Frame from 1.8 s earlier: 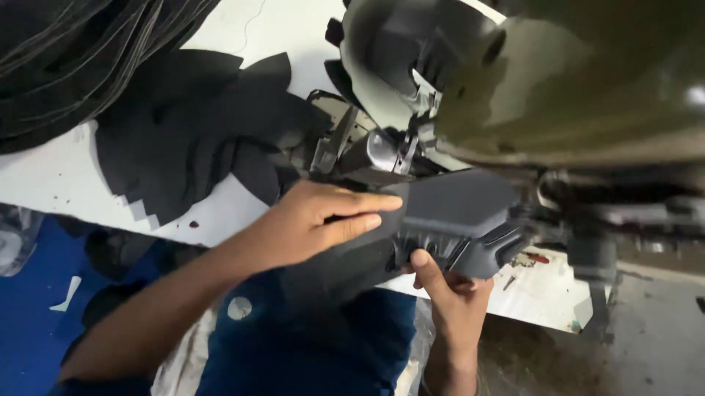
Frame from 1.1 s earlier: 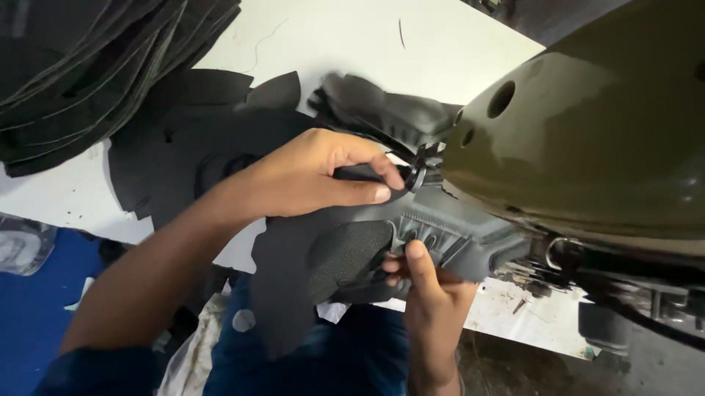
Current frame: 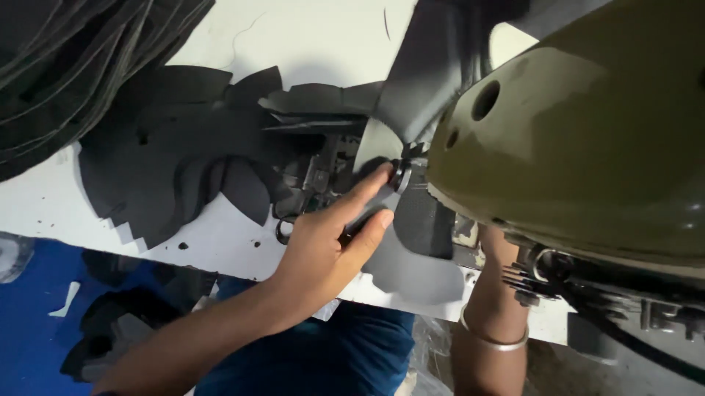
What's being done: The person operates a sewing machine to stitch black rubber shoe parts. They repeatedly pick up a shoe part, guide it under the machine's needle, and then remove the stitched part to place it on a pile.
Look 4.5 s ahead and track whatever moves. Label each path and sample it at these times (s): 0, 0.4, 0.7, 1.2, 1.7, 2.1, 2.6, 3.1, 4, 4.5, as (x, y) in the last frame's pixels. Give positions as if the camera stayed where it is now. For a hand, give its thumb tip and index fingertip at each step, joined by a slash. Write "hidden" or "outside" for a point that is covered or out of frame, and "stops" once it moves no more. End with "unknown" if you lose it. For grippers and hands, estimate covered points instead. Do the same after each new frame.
black-handled metal scissors: (312, 185) (312, 185) (332, 194) (346, 190) (316, 172) stops
black rubber shoe upper: (325, 105) (325, 105) (335, 92) (287, 79) hidden hidden hidden hidden hidden hidden
black rubber shoe upper: (413, 148) (429, 138) (429, 138) (429, 138) (416, 128) (408, 134) (415, 141) (412, 149) (403, 222) (399, 247)
left hand: (386, 223)/(383, 172) (375, 213)/(367, 163) (274, 56)/(320, 97) (278, 154)/(247, 129) (372, 250)/(393, 206) (392, 237)/(388, 217) (384, 240)/(393, 217) (397, 248)/(391, 209) (367, 262)/(379, 227) (348, 259)/(369, 225)
right hand: (487, 186)/(498, 172) (341, 290)/(357, 279) (311, 231)/(334, 230) (326, 224)/(326, 220) (369, 250)/(385, 228) (492, 199)/(505, 179) (466, 190)/(485, 169) (450, 208)/(469, 185) (425, 227)/(436, 231) (407, 262)/(416, 250)

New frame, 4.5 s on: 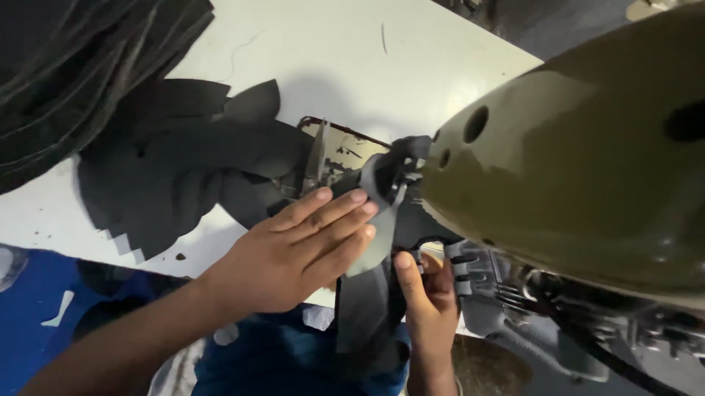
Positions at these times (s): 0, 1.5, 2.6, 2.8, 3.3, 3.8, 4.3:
black rubber shoe upper: (397, 247) (420, 138) (420, 72) stops
black rubber shoe upper: hidden hidden hidden hidden hidden outside (157, 316)
curved black shoe overlay piece: hidden (225, 123) (206, 106) (207, 117) (315, 288) (376, 300) (474, 331)
left hand: (345, 260)/(366, 225) (382, 181)/(375, 98) (202, 132)/(166, 91) (196, 136)/(149, 84) (205, 283)/(211, 266) outside (61, 387)/(27, 332)
right hand: (406, 261)/(414, 249) (447, 204)/(468, 173) unknown

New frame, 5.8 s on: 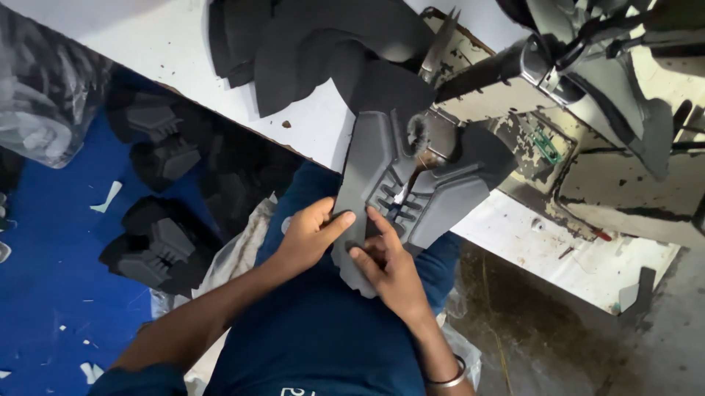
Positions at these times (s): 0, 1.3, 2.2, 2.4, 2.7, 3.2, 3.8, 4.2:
black rubber shoe upper: (416, 171) (488, 230) (585, 120) (582, 99) (582, 92) (568, 66) (558, 9) (577, 17)
curved black shoe overlay piece: (355, 264) (392, 301) (457, 134) (460, 90) (473, 63) (497, 84) (496, 128) (539, 108)
left hand: (349, 217)/(355, 214) (389, 282)/(397, 265) (501, 115)/(525, 97) (512, 86)/(533, 74) (515, 72)/(530, 67) (525, 66)/(528, 52) (514, 84)/(514, 47) (498, 85)/(487, 54)
right hand: (354, 257)/(372, 211) (409, 279)/(432, 236) (514, 175)/(517, 168) (516, 160)/(511, 157) (519, 140)/(510, 140) (554, 109)/(553, 105) (583, 142)/(604, 127) (435, 185)/(457, 169)

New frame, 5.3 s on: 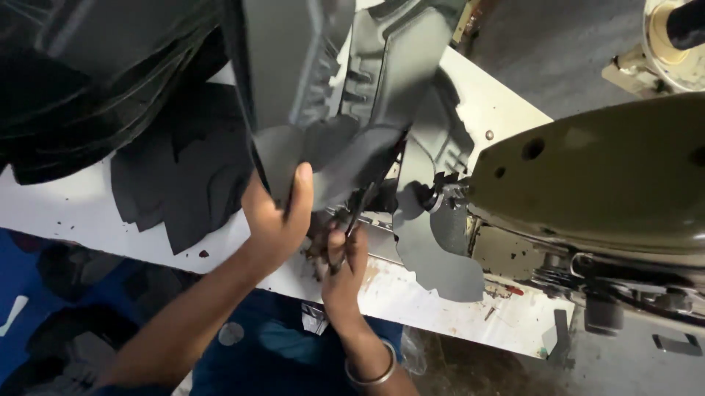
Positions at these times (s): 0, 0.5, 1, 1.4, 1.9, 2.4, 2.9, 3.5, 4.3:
black-handled metal scissors: (361, 204) (357, 189) stops
black rubber shoe upper: (443, 148) (440, 150) (415, 139) (430, 139) (434, 240) (424, 238) (425, 261) (424, 260) (419, 222)
curved black shoe overlay piece: (419, 247) (428, 258) (402, 245) (395, 246) (399, 232) (406, 236) (390, 221) (392, 208) (403, 169)
left hand: (306, 164)/(295, 149) (399, 269)/(420, 230) (404, 252)/(411, 234) (406, 247)/(409, 226) (408, 265)/(406, 229) (398, 265)/(404, 238) (377, 281)/(392, 247) (364, 255)/(387, 228) (401, 201)/(419, 150)
right hand: (333, 236)/(330, 231) (403, 272)/(418, 257) (455, 232)/(449, 229) (433, 229)/(434, 221) (438, 241)/(447, 226) (423, 232)/(443, 215) (415, 265)/(419, 262) (406, 252)/(402, 251) (428, 243)/(446, 223)

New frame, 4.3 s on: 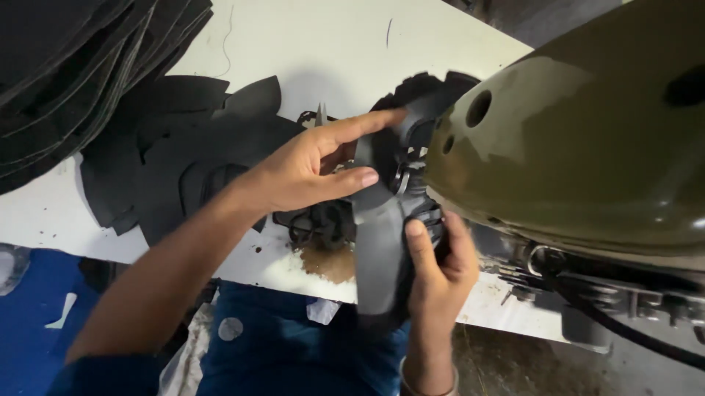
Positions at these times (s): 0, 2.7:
black rubber shoe upper: (402, 204) (435, 89)
curved black shoe overlay piece: (380, 143) (380, 47)
right hand: (415, 227)/(438, 204) (385, 318)/(397, 294)

